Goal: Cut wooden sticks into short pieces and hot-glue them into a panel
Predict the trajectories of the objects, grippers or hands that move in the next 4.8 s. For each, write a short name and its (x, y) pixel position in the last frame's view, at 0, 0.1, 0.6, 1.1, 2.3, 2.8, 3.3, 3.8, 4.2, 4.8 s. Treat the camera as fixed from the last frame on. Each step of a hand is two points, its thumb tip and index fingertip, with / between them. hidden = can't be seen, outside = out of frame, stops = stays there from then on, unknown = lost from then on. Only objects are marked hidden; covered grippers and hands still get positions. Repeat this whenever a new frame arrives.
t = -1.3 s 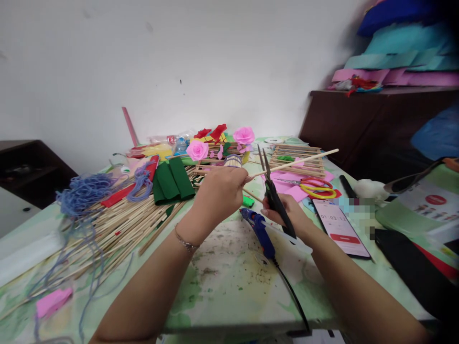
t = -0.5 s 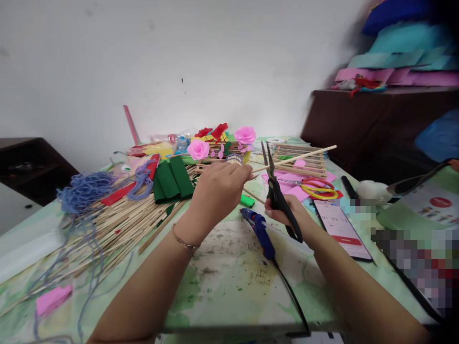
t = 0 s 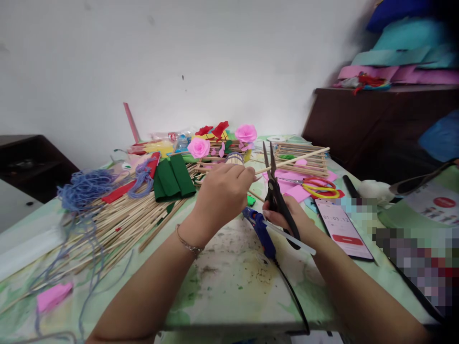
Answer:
long wooden stick: (288, 162) (286, 163) (292, 161) (293, 160) (298, 165) (293, 162) (294, 167) (289, 159) stops
left hand: (245, 176)/(250, 180) (247, 177)/(250, 181) (242, 179)/(249, 183) (245, 177)/(247, 186) (243, 180)/(244, 189) (245, 179)/(246, 188) (242, 186)/(244, 191) (239, 181)/(243, 187) (244, 177)/(248, 177) (242, 180)/(247, 181)

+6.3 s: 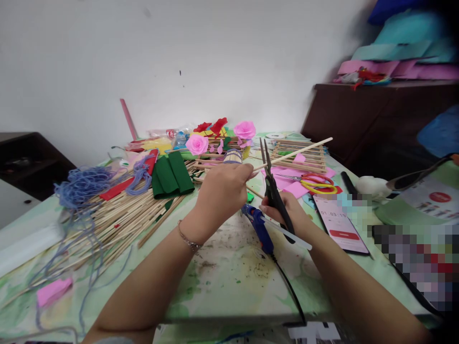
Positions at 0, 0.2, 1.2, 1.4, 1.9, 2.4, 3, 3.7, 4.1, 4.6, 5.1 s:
black-handled scissors: (271, 185) (270, 186) (283, 179) (286, 184) (278, 192) stops
long wooden stick: (288, 156) (288, 154) (263, 135) (264, 165) (262, 168) (262, 192) (266, 196) (269, 203) (274, 208) (264, 179) (253, 179)
left hand: (246, 174)/(248, 181) (245, 173)/(245, 185) (220, 157)/(222, 167) (231, 169)/(226, 182) (237, 175)/(230, 189) (249, 189)/(240, 201) (250, 192)/(251, 203) (264, 205)/(245, 213) (268, 208)/(250, 220) (256, 173)/(244, 191) (248, 167)/(236, 191)
right hand: (260, 209)/(266, 214) (261, 210)/(267, 215) (272, 193)/(277, 194) (287, 196)/(295, 191) (294, 189)/(299, 191) (270, 195)/(267, 194) (275, 198)/(269, 198) (276, 206)/(268, 204) (279, 208)/(270, 209) (267, 169)/(274, 188) (261, 160)/(269, 182)

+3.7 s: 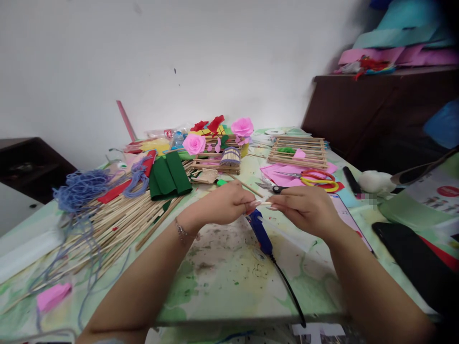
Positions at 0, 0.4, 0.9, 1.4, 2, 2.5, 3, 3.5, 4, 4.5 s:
long wooden stick: (265, 203) (270, 208) (258, 178) (247, 178) (268, 139) (275, 164) (235, 194) (237, 191) (238, 191) (238, 187)
short wooden stick piece: hidden hidden hidden hidden (212, 145) (206, 199) (233, 180) (224, 198) stops
left hand: (259, 205)/(241, 214) (263, 208)/(246, 220) (249, 172)/(238, 191) (241, 166)/(230, 191) (221, 146)/(219, 175) (194, 200)/(201, 203) (234, 185)/(232, 185) (241, 195)/(240, 196) (241, 196)/(240, 198) (237, 194)/(239, 196)
right hand: (272, 205)/(265, 203) (276, 208)/(266, 208) (260, 167)/(270, 187) (255, 158)/(264, 181) (263, 143)/(270, 171) (260, 147)/(254, 154) (244, 191)/(246, 198) (242, 190)/(253, 182) (241, 191)/(249, 182) (238, 188)/(250, 191)

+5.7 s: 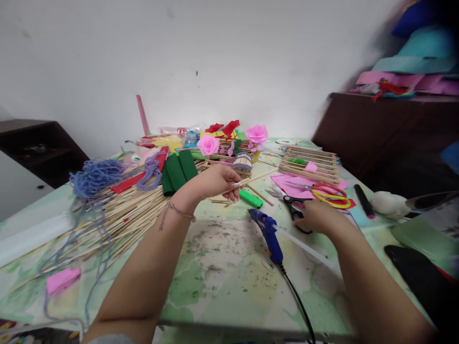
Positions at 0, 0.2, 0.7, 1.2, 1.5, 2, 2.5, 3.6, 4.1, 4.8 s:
black-handled scissors: (289, 202) (288, 201) (292, 203) (324, 169) (280, 197) (277, 198) (276, 197) (275, 197) (276, 201) (289, 190)
long wooden stick: (253, 180) (252, 177) (249, 174) (250, 160) (255, 156) (268, 164) (266, 167) (267, 170) (266, 173) (280, 162)
short wooden stick piece: (231, 190) (229, 189) (227, 186) (229, 176) (232, 173) (243, 177) (243, 180) (243, 183) (246, 184) (221, 200)
left hand: (241, 186)/(242, 193) (240, 185)/(241, 191) (240, 185)/(238, 191) (236, 173)/(240, 178) (237, 171)/(243, 176) (247, 178)/(249, 187) (247, 179)/(250, 187) (245, 183)/(249, 191) (240, 189)/(246, 195) (227, 192)/(221, 197)
right hand: (298, 216)/(304, 211) (300, 221)/(303, 207) (308, 219)/(306, 200) (304, 191)/(303, 191) (279, 216)/(272, 204) (273, 216)/(269, 209) (272, 214)/(268, 205) (271, 217)/(268, 206) (269, 220)/(268, 215) (284, 210)/(280, 201)

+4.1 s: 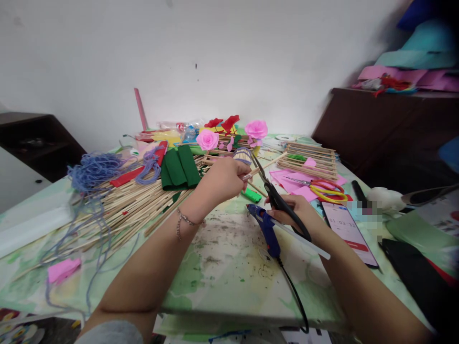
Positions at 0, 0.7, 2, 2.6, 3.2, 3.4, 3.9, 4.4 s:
black-handled scissors: (274, 195) (287, 184) (290, 182) (286, 187) (286, 188) (285, 187) (284, 185) (289, 187)
long wooden stick: (265, 167) (280, 157) (293, 151) (285, 161) (286, 168) (283, 164) (286, 163) (296, 161)
short wooden stick piece: (245, 178) (220, 194) hidden hidden hidden hidden hidden hidden
left hand: (239, 183)/(245, 188) (226, 187)/(220, 192) (271, 165)/(266, 147) (263, 169)/(262, 174) (262, 174)/(262, 179) (261, 171)/(260, 177) (263, 170)/(261, 179) (270, 170)/(267, 180)
right hand: (267, 214)/(266, 209) (282, 204)/(278, 196) (282, 203)/(280, 193) (277, 211)/(274, 199) (276, 210)/(273, 196) (277, 210)/(273, 200) (273, 208)/(268, 195) (274, 211)/(272, 190)

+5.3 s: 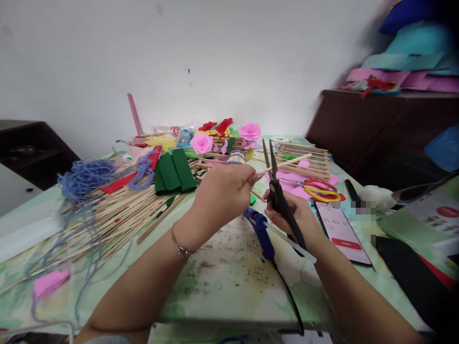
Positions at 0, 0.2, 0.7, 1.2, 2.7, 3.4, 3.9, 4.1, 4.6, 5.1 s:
left hand: (255, 174)/(247, 190) (253, 174)/(245, 190) (253, 181)/(245, 193) (257, 178)/(245, 193) (260, 175)/(253, 179) (257, 174)/(256, 175) (252, 172)/(253, 178) (253, 175)/(252, 182) (250, 176)/(252, 183) (248, 176)/(248, 182)
right hand: (265, 215)/(264, 202) (267, 215)/(269, 209) (262, 215)/(262, 194) (267, 214)/(265, 202) (266, 212)/(263, 194) (266, 213)/(266, 205) (267, 216)/(265, 205) (265, 214)/(264, 203) (266, 215)/(267, 208) (264, 215)/(267, 210)

